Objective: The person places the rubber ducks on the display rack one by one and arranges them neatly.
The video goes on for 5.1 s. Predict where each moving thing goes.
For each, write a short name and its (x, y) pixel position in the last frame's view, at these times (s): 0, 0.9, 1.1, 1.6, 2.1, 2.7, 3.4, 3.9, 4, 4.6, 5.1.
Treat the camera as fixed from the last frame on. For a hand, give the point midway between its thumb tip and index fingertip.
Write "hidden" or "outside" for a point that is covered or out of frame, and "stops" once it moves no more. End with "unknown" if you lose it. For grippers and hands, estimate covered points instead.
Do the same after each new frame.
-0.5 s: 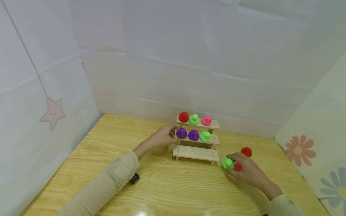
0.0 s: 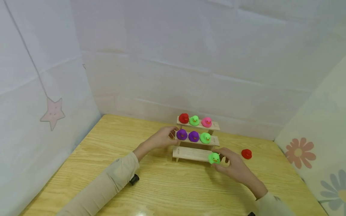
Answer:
green rubber duck: (214, 158) (183, 152) stops
pink rubber duck: (240, 169) (240, 169) (240, 169) (240, 169) (240, 169) (240, 169) (242, 168) (242, 168) (241, 168) (232, 163) (213, 156)
right hand: (207, 159) (177, 151) (176, 151) (175, 151) (189, 155) (223, 161) (235, 167) (235, 167) (235, 167) (225, 163) (206, 156)

